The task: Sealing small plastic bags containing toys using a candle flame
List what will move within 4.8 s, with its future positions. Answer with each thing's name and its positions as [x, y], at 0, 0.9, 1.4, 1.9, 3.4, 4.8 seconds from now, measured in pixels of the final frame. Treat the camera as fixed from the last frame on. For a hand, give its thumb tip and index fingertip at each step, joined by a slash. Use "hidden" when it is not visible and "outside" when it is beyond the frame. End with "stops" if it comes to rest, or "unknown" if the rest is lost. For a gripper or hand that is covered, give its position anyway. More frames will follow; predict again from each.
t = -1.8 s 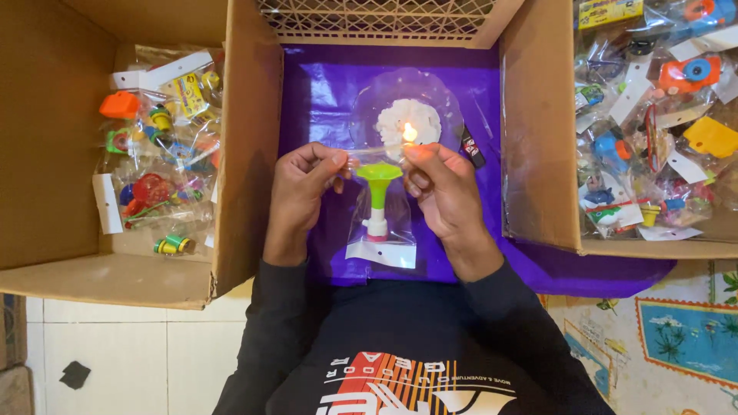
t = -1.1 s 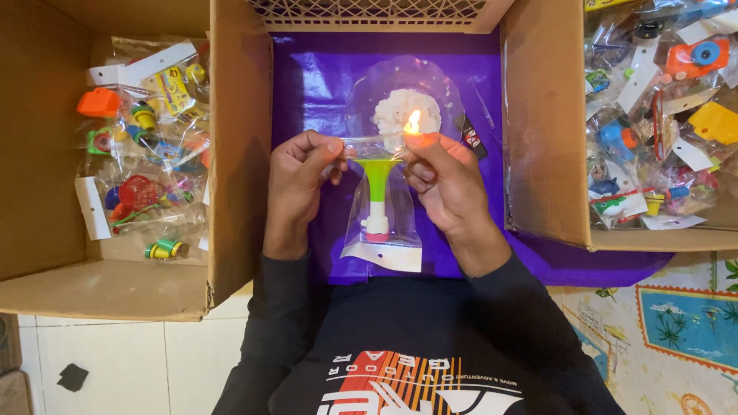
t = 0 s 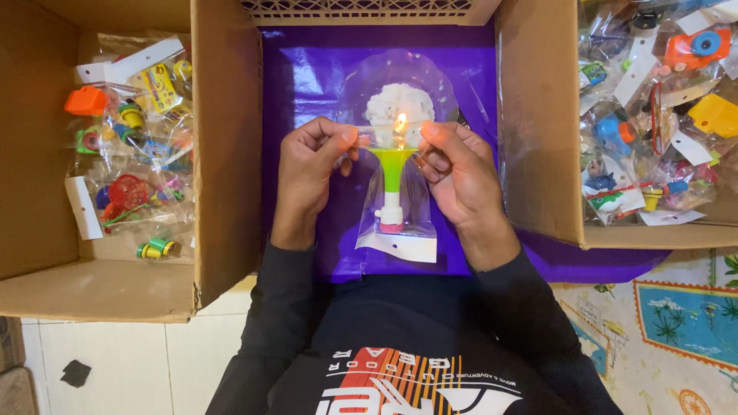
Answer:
left hand: [354, 131]/[354, 134] [382, 155]/[376, 151] [384, 177]/[375, 174] [408, 200]/[398, 164] [392, 176]/[392, 167] [352, 133]/[352, 136]
right hand: [426, 129]/[427, 136] [457, 168]/[441, 140] [418, 193]/[419, 183] [412, 190]/[414, 184] [419, 176]/[422, 162] [414, 135]/[415, 143]

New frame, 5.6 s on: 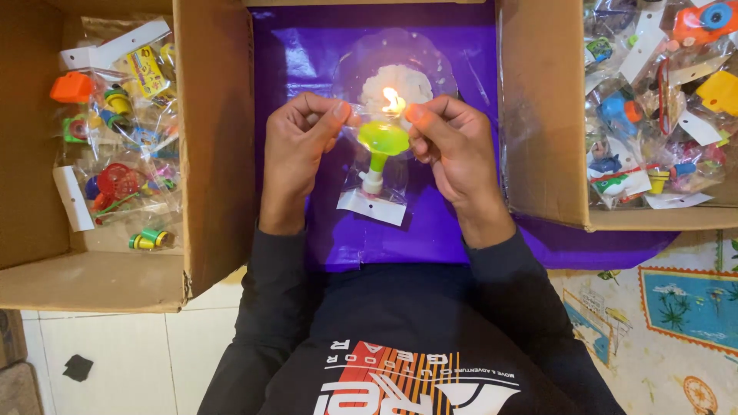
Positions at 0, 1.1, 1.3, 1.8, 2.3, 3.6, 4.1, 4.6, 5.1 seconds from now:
bagged green toy trumpet: [378, 160] [391, 161] [388, 160] [409, 167] [396, 160] [401, 199] [390, 178] [384, 174] [383, 164]
left hand: [345, 107]/[344, 110] [367, 98]/[364, 104] [365, 97]/[363, 101] [391, 109]/[383, 109] [374, 101]/[368, 104] [403, 183]/[388, 121] [390, 170]/[369, 120] [384, 149]/[370, 117] [365, 133]/[364, 131]
right hand: [411, 109]/[414, 119] [433, 110]/[436, 119] [430, 109]/[433, 117] [455, 124]/[456, 134] [440, 117]/[442, 127] [405, 181]/[411, 169] [412, 164]/[417, 158] [417, 150]/[418, 146] [422, 128]/[422, 129]

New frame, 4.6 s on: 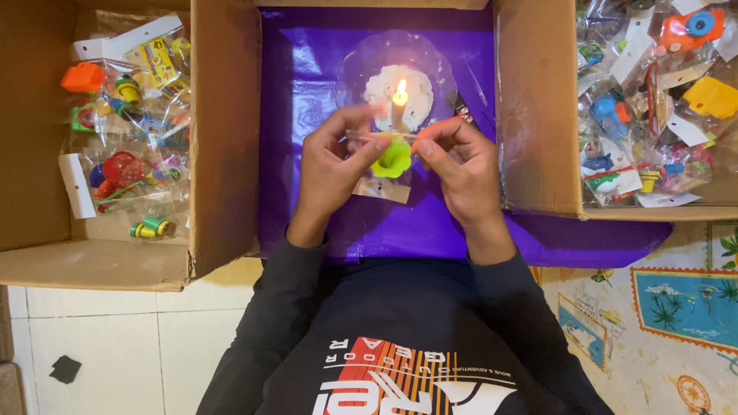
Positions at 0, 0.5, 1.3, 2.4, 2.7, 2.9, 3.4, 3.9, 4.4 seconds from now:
bagged green toy trumpet: [389, 163] [387, 154] [389, 155] [368, 155] [382, 151] [378, 150] [366, 177] [357, 171] [379, 181]
left hand: [389, 137]/[377, 107] [371, 123]/[370, 121] [367, 115]/[363, 131] [343, 108]/[341, 131] [357, 105]/[355, 123] [351, 105]/[349, 122] [356, 155]/[342, 162] [347, 143]/[337, 150] [365, 148]/[359, 154]
right hand: [421, 140]/[422, 137] [426, 119]/[426, 121] [427, 106]/[425, 110] [405, 105]/[415, 122] [422, 100]/[432, 119] [415, 99]/[430, 122] [419, 149]/[415, 127] [370, 146]/[374, 145] [390, 147]/[392, 137]

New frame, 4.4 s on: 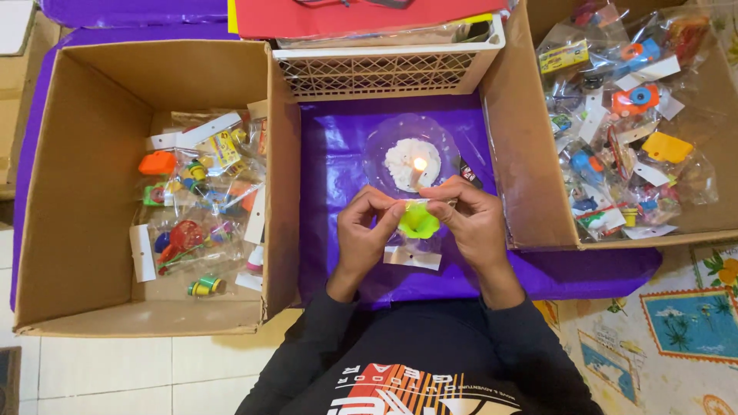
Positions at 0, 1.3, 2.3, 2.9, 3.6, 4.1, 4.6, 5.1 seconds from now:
bagged green toy trumpet: [416, 227] [413, 230] [403, 218] [392, 220] [170, 222] hidden hidden hidden
bagged red toy skateboard: [617, 152] [617, 152] [617, 152] [617, 152] [617, 152] [617, 152] [617, 152] [595, 136]
left hand: [404, 203]/[398, 207] [405, 212]/[400, 213] [393, 199]/[389, 201] [383, 224]/[369, 200] [130, 272]/[116, 247] [178, 238]/[181, 221] [369, 227]/[379, 228] [632, 264]/[663, 221]
right hand: [425, 201]/[424, 193] [471, 229]/[455, 225] [444, 302]/[432, 258] [399, 226]/[403, 204] [220, 263]/[207, 233] [275, 270]/[252, 238] [599, 210]/[600, 183] [593, 172]/[617, 155]

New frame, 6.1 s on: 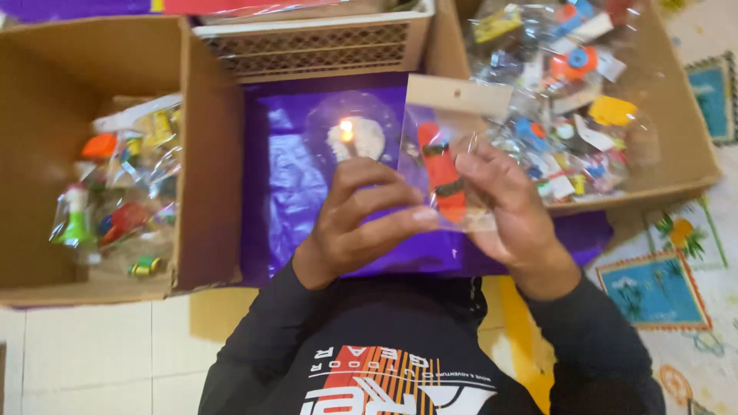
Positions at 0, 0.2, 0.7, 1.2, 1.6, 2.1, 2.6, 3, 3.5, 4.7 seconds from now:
bagged red toy skateboard: [443, 171] [378, 188] [335, 235] [327, 237] [325, 238] [320, 262] [345, 250] [361, 254] [372, 247] [370, 248]
left hand: [426, 219]/[436, 212] [356, 210]/[359, 208] [329, 205]/[316, 168] [343, 225]/[322, 168] [328, 224]/[317, 176] [336, 241]/[329, 179] [342, 218]/[348, 193] [354, 219]/[356, 221] [359, 224]/[336, 214] [355, 225]/[367, 205]
right hand: [463, 164]/[456, 167] [419, 184]/[400, 212] [353, 203]/[355, 193] [342, 205]/[344, 198] [338, 201]/[334, 190] [336, 231]/[330, 220] [351, 207]/[346, 194] [368, 214]/[367, 199] [365, 207]/[369, 196] [383, 238]/[375, 226]

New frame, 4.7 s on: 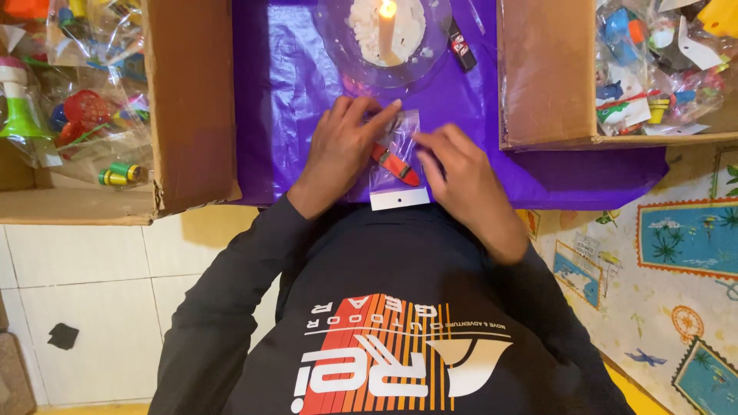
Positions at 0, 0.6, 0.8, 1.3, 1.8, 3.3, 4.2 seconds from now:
left hand: [378, 134]/[396, 109] [370, 140]/[379, 127] [363, 147]/[379, 125] [360, 151]/[379, 120] [356, 151]/[376, 121] [369, 142]/[375, 126] [378, 124]/[375, 119]
right hand: [417, 155]/[409, 138] [404, 140]/[385, 123] [404, 142]/[386, 124] [423, 136]/[404, 126] [433, 136]/[410, 125] [408, 125]/[415, 123] [412, 124]/[411, 117]

